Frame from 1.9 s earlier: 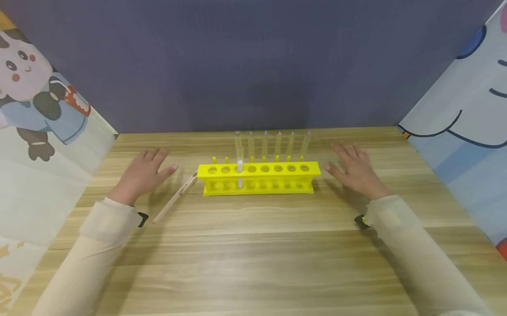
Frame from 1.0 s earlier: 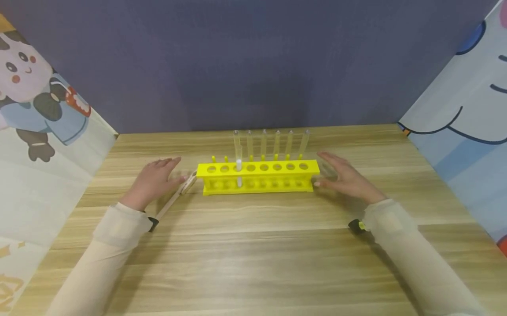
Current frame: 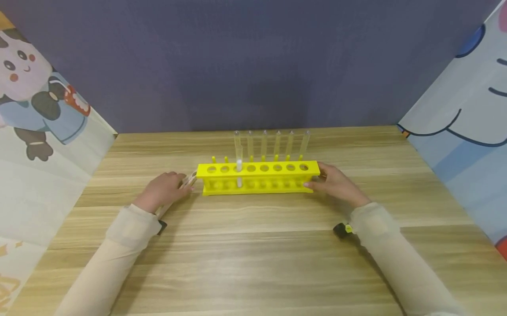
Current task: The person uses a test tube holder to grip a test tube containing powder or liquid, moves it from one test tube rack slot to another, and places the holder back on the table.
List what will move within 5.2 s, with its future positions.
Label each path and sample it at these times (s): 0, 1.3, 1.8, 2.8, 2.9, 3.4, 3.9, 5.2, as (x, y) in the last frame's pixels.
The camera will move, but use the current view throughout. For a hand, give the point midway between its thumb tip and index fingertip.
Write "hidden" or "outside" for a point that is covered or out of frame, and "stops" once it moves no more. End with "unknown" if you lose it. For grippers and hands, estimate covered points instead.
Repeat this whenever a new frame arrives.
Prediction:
wooden test tube holder: (175, 197) (176, 195) (176, 194) (171, 166) (172, 165) (179, 160) (194, 152) (205, 151)
left hand: (189, 186) (186, 192) (185, 188) (181, 164) (183, 162) (191, 158) (206, 149) (218, 147)

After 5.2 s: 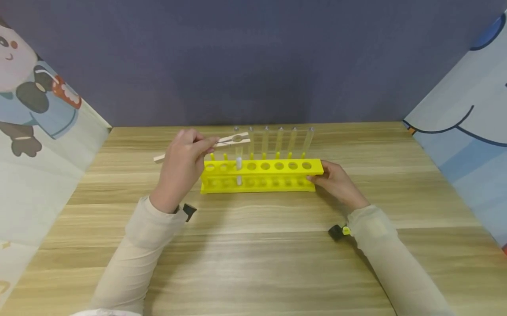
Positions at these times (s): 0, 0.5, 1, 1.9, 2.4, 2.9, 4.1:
wooden test tube holder: (203, 147) (203, 148) (206, 151) (206, 157) (208, 161) (209, 166) (209, 167)
left hand: (217, 144) (217, 143) (219, 146) (217, 153) (218, 157) (220, 164) (222, 167)

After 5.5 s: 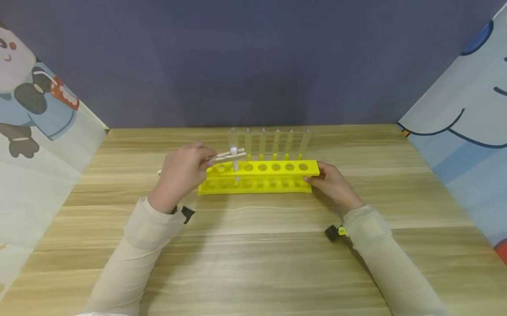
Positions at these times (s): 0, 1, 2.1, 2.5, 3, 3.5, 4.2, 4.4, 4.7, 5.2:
wooden test tube holder: (203, 162) (200, 156) (201, 148) (206, 147) (211, 148) (213, 152) (217, 158) (217, 160) (218, 164) (219, 166)
glass test tube with white powder: (234, 154) (232, 145) (235, 139) (241, 139) (244, 141) (246, 145) (248, 151) (248, 153) (248, 156) (248, 159)
left hand: (215, 160) (210, 153) (213, 145) (219, 144) (224, 146) (225, 150) (229, 158) (229, 160) (230, 162) (230, 165)

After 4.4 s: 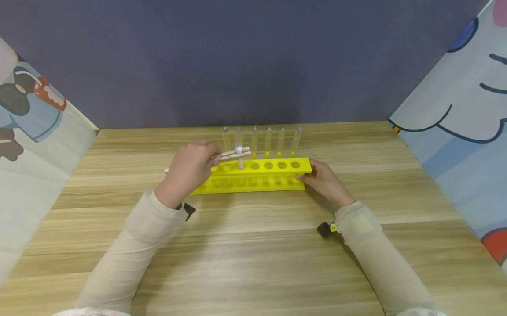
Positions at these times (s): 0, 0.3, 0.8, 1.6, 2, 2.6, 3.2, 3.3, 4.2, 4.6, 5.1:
wooden test tube holder: (208, 160) (210, 163) (211, 166) (212, 168) (212, 169) (213, 169) (213, 169) (213, 168) (212, 162) (212, 158) (210, 155)
left hand: (221, 160) (221, 162) (222, 164) (223, 168) (222, 170) (223, 170) (222, 170) (222, 169) (223, 161) (221, 158) (221, 154)

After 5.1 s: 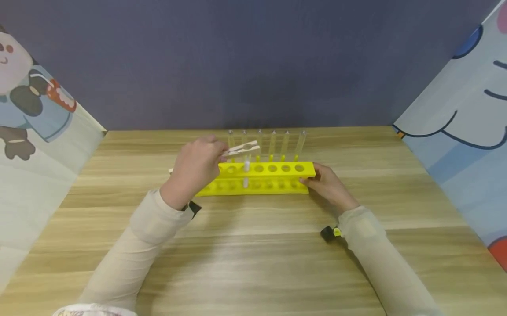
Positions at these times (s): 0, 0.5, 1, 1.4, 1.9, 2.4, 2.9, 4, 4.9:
wooden test tube holder: (215, 157) (214, 155) (209, 154) (196, 156) (179, 160) (170, 163) (165, 166) (168, 183) (171, 190)
left hand: (227, 156) (226, 154) (222, 152) (207, 154) (188, 156) (178, 159) (173, 163) (173, 179) (179, 187)

